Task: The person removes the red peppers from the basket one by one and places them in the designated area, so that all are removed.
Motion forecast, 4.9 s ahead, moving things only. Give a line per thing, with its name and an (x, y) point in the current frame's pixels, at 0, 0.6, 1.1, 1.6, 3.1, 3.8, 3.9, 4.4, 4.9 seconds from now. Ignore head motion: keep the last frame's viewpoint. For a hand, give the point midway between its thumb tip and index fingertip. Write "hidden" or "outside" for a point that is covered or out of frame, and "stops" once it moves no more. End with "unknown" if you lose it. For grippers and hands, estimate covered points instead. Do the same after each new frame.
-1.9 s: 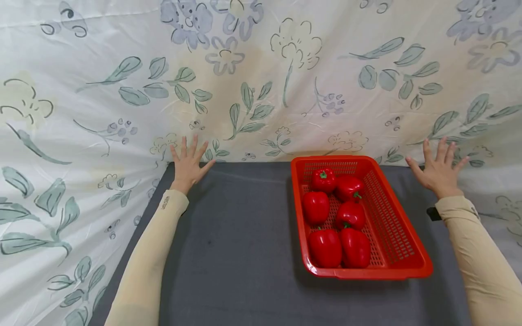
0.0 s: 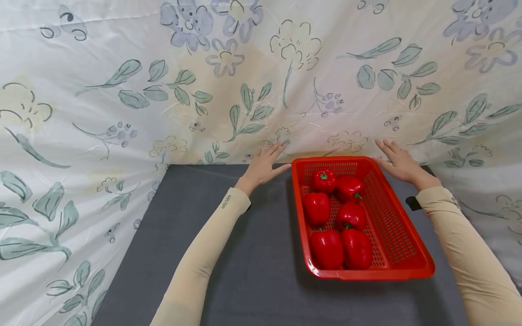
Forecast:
red bell pepper: (324, 182) (324, 182) (324, 182) (324, 182) (323, 188) (318, 178) (316, 176) (310, 170) (294, 169)
left hand: (290, 155) (315, 163) (329, 172) (333, 182) (329, 184) (323, 175) (321, 174) (312, 170) (296, 169)
right hand: (378, 148) (367, 158) (365, 168) (363, 175) unknown

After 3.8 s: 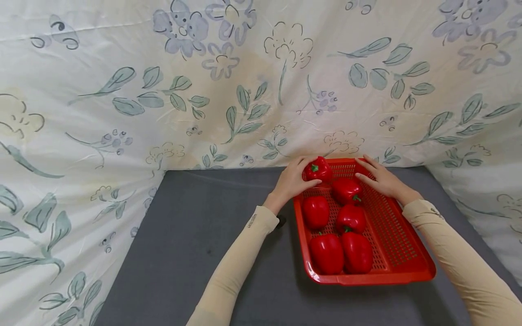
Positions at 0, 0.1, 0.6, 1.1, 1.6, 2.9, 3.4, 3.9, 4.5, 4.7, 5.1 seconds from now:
red bell pepper: (318, 171) (316, 169) (310, 164) (295, 164) (277, 168) (249, 181) (240, 188) (235, 193) (233, 195) stops
left hand: (321, 169) (320, 168) (312, 164) (296, 165) (278, 169) (246, 181) (236, 189) (229, 195) stops

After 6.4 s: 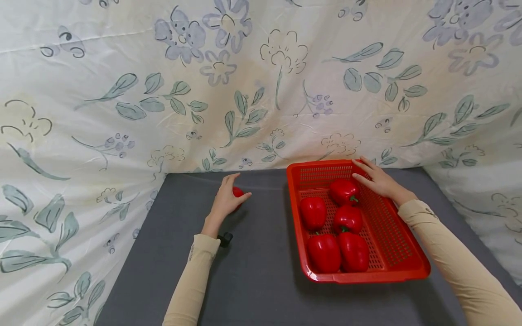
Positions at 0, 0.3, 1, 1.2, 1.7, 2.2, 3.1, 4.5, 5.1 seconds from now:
left hand: (246, 184) (257, 181) (279, 177) (284, 177) (299, 176) (315, 184) (329, 201) (325, 211) (327, 207)

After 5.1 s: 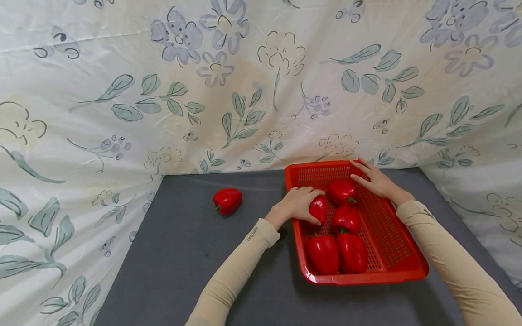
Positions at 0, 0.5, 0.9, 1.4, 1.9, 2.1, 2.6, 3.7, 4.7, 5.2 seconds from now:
red bell pepper: (316, 210) (317, 204) (316, 198) (310, 192) (300, 185) (294, 182) (282, 181) (261, 190) (253, 197) (250, 200)
left hand: (325, 209) (326, 203) (326, 197) (318, 189) (307, 182) (301, 180) (289, 179) (268, 188) unknown

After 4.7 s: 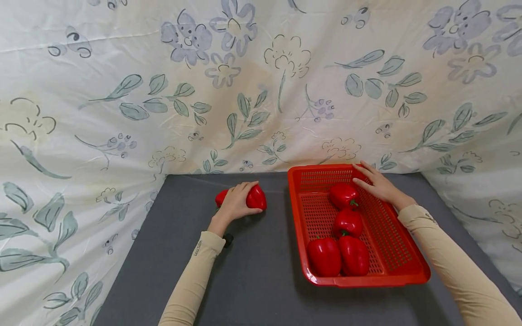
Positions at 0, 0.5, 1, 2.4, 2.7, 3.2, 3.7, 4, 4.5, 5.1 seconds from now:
red bell pepper: (256, 196) (253, 199) (253, 200) (248, 193) (246, 192) (242, 192) stops

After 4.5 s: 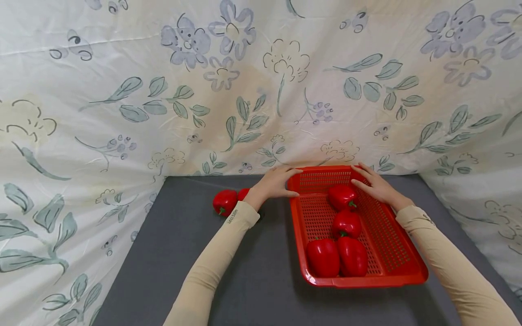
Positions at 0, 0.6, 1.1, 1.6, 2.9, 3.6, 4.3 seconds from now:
left hand: (302, 183) (318, 184) (335, 189) (340, 188) (351, 197) stops

